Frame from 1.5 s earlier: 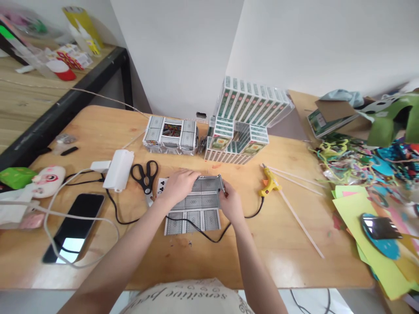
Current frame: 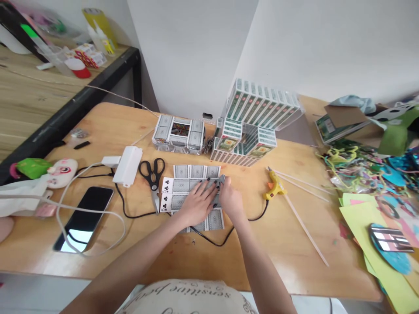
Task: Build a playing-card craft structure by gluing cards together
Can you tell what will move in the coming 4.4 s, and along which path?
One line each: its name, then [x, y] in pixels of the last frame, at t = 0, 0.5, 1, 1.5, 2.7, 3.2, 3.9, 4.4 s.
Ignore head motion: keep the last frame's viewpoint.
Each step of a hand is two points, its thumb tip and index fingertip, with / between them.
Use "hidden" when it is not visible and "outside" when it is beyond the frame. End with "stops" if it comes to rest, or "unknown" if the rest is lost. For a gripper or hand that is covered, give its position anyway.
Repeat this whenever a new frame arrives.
sheet of glued playing cards: [195, 197] [195, 200] [196, 199] [195, 198] [203, 196] stops
left hand: [214, 205]/[219, 191] [196, 171]/[203, 168] [203, 173]/[208, 174] [167, 167]/[172, 164] [177, 179]/[175, 178] [191, 167]/[196, 155] [198, 171]/[200, 164] [195, 170]/[199, 164]
right hand: [222, 185]/[222, 183] [225, 187]/[225, 175] [224, 186]/[220, 171] [227, 185]/[222, 175] [246, 186]/[240, 180] [240, 179]/[239, 170] [224, 175]/[220, 168] [224, 174]/[219, 169]

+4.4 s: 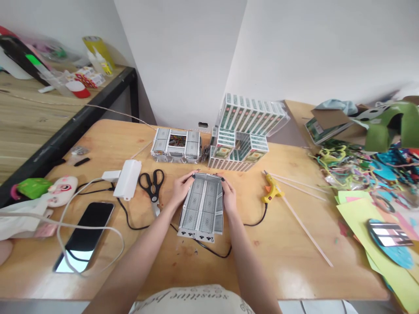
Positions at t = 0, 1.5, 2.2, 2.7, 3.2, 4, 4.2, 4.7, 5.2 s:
sheet of glued playing cards: [202, 206] [204, 209] [204, 209] [204, 210] [205, 211] [205, 210] [204, 210] [205, 211] [204, 216]
green playing card box: [276, 119] [276, 119] [276, 119] [276, 119] [276, 119] [274, 119] [280, 120] [259, 168] [211, 173]
left hand: [194, 178]/[198, 172] [194, 176]/[195, 181] [194, 176]/[196, 182] [194, 176]/[197, 181] [194, 176]/[197, 179] [195, 176]/[196, 180] [194, 177]/[197, 179] [195, 177]/[198, 179] [199, 174]/[200, 168]
right hand: [222, 181]/[217, 176] [223, 179]/[216, 181] [223, 180]/[216, 182] [223, 180]/[216, 179] [278, 140]/[284, 130] [276, 121]/[280, 100] [284, 122]/[301, 97] [276, 169]/[268, 159] [218, 178]/[220, 168]

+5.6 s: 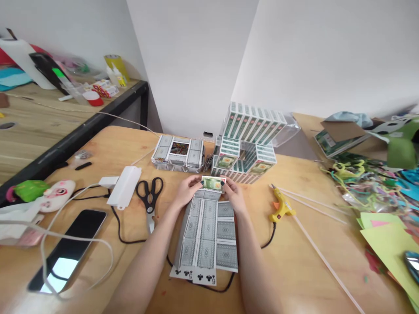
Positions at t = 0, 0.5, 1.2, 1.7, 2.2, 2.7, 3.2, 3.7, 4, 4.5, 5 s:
green playing card box: [213, 184] [214, 182] [215, 182] [216, 182] [214, 183] [216, 184] [211, 179] [210, 178] [210, 176] [207, 174] [212, 178]
left hand: [202, 184]/[203, 179] [203, 183]/[204, 178] [202, 183]/[204, 178] [203, 184]/[205, 179] [203, 184]/[205, 179] [203, 184]/[207, 180] [200, 179]/[201, 172] [199, 179]/[200, 173] [197, 179]/[198, 173] [195, 177]/[195, 171] [199, 181]/[200, 174]
right hand: [223, 184]/[220, 177] [223, 183]/[222, 177] [226, 185]/[224, 179] [226, 183]/[224, 181] [226, 183]/[226, 182] [228, 181]/[227, 181] [235, 181]/[236, 183] [232, 181]/[234, 185] [227, 181]/[228, 184] [221, 190]/[219, 185] [225, 188]/[224, 187]

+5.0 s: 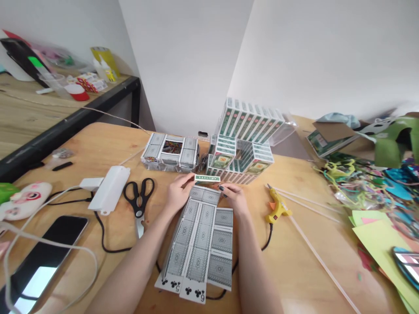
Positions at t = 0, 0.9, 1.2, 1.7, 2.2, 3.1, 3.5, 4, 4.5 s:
green playing card box: [208, 179] [204, 181] [207, 184] [209, 182] [210, 182] [220, 181] [219, 197] [223, 200] [227, 197]
left hand: [194, 181]/[195, 175] [192, 178]/[192, 172] [195, 180]/[195, 173] [197, 181]/[198, 175] [197, 185]/[197, 178] [222, 209]/[231, 207] [206, 199]/[215, 185] [207, 202]/[206, 191] [211, 200]/[207, 198]
right hand: [221, 189]/[221, 188] [222, 186]/[219, 181] [218, 188]/[218, 182] [222, 184]/[223, 185] [223, 184]/[226, 190] [224, 190]/[224, 177] [222, 198]/[219, 192] [226, 199]/[222, 192] [229, 195]/[224, 188]

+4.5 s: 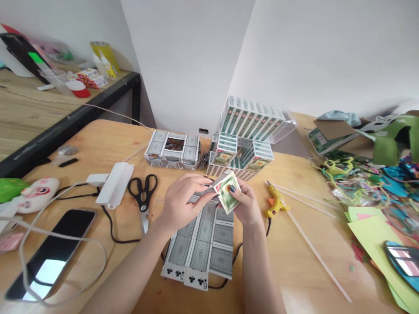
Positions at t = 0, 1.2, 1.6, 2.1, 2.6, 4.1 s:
green playing card box: [228, 193] [225, 219] [217, 223] [222, 202] [214, 196] [239, 192]
left hand: [212, 195]/[209, 193] [213, 210]/[220, 200] [214, 198]/[218, 200] [208, 185]/[216, 187] [208, 185]/[215, 190] [216, 196]/[213, 187]
right hand: [230, 191]/[224, 184] [226, 214]/[215, 210] [221, 220]/[214, 213] [220, 193]/[228, 185] [219, 189]/[223, 178] [252, 203]/[257, 176]

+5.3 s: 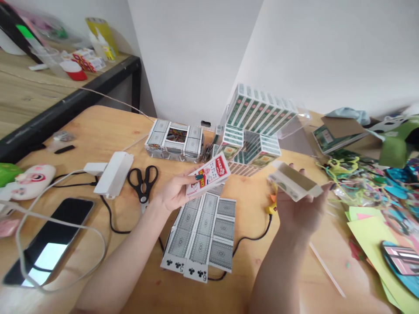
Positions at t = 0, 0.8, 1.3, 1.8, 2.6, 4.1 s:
green playing card box: [294, 181] [292, 176] [216, 159] [180, 130] [174, 134] hidden
deck of playing cards: [208, 175] [195, 172] [205, 195] [200, 201] [196, 195] [171, 177]
left hand: [199, 182]/[205, 166] [192, 171]/[193, 159] [208, 194]/[211, 182] [203, 199]/[210, 187] [198, 194]/[205, 182] [175, 175]/[177, 167]
right hand: [332, 185]/[312, 177] [316, 181]/[302, 179] [229, 175]/[236, 155] [187, 128]/[186, 120] [178, 127]/[176, 124] unknown

